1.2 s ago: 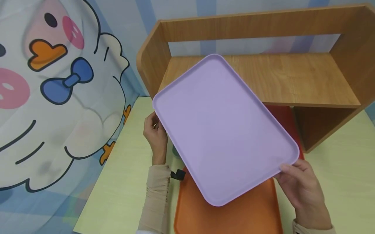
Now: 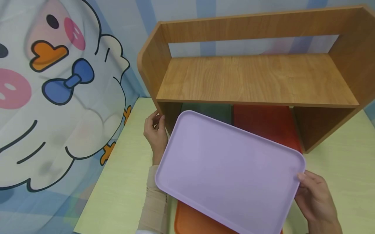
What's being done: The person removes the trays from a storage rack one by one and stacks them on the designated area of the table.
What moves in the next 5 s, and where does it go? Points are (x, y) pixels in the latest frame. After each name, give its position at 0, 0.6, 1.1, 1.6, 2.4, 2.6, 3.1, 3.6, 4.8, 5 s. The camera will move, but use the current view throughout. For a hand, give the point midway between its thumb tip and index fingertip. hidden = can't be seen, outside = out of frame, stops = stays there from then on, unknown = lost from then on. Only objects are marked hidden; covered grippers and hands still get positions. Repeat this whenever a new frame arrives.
purple tray: (230, 174) (240, 180) (243, 185) (245, 190) (238, 197) (236, 200) (235, 202) (232, 202) stops
right hand: (287, 171) (296, 171) (295, 172) (294, 175) (283, 178) (280, 178) (274, 177) (271, 178) (267, 179) (267, 179)

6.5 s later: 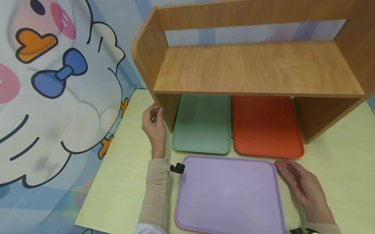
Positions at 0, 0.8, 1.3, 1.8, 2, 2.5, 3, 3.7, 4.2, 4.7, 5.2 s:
red tray: (265, 118) (266, 119) (265, 119) (266, 118) (267, 118) (271, 118) (268, 119) (265, 122) (259, 127) (254, 132) (248, 138)
right hand: (280, 158) (276, 152) (276, 152) (277, 151) (279, 151) (284, 152) (285, 152) (284, 152) (283, 154) (282, 155) (279, 157)

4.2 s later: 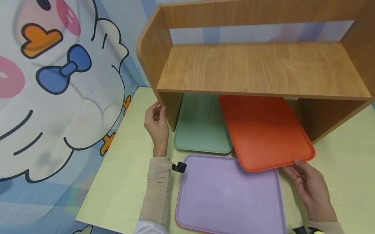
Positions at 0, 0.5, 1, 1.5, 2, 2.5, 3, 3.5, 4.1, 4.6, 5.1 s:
red tray: (262, 127) (257, 133) (251, 138) (243, 145) (239, 153) (235, 164) (233, 172) (232, 181) (232, 189) (233, 193) (233, 194)
right hand: (286, 156) (284, 157) (282, 159) (279, 163) (278, 166) (275, 168) (273, 171) (274, 174) stops

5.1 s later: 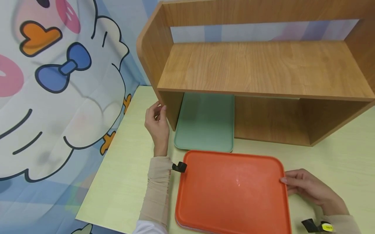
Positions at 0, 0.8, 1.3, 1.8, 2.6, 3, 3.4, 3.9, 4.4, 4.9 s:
right hand: (272, 176) (275, 179) (275, 175) (274, 151) (257, 142) (249, 140) (241, 138) (234, 137) (231, 138) (229, 138)

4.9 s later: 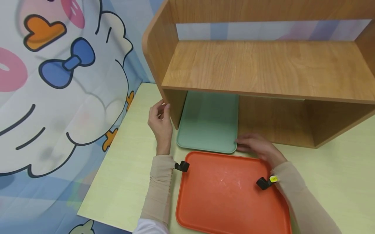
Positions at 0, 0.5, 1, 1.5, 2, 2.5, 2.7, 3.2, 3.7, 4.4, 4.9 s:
green tray: (209, 116) (210, 116) (209, 115) (211, 113) (217, 118) (220, 122) (221, 124) (225, 128) (230, 133) (237, 145) (241, 154)
right hand: (232, 138) (231, 139) (231, 138) (236, 135) (242, 139) (249, 138) (251, 140) (257, 141) (265, 142) (273, 146) (278, 148)

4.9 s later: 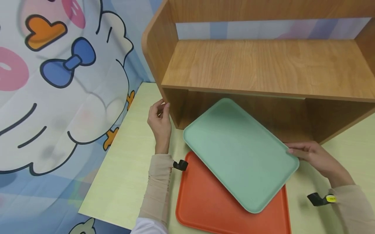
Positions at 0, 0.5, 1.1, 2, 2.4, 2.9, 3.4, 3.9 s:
green tray: (240, 153) (242, 166) (241, 184) (237, 191) (236, 192) stops
right hand: (278, 147) (279, 149) (272, 151) (263, 152) (262, 153) stops

